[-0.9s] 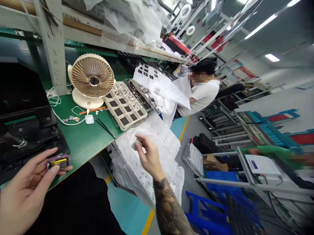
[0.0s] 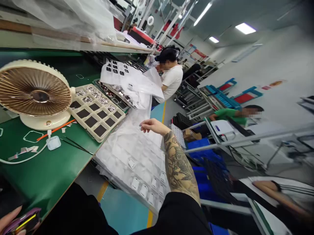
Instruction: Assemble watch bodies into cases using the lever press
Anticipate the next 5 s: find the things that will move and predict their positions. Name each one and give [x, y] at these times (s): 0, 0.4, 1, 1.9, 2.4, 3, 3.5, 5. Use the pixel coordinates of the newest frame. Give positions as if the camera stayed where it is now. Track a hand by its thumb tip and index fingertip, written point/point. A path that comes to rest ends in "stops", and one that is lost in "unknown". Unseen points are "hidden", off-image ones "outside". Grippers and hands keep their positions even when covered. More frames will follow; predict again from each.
purple watch body with yellow strip: [76, 212] [94, 207] [120, 183] [117, 184] [117, 188] [117, 170] [113, 177] outside
clear plastic tray with white liner and white cases: [136, 159] [133, 157] [140, 141] [144, 140] stops
white foam sheet: hidden hidden [130, 169] [128, 157] [126, 158] [131, 162] [131, 158] [99, 186]
right hand: [141, 124]/[142, 125] [149, 142]/[151, 141] [151, 124]/[154, 123] [144, 156]/[141, 154] [140, 158]/[138, 157] [140, 160]/[136, 156] [148, 145]/[144, 141] [39, 216]/[23, 210]

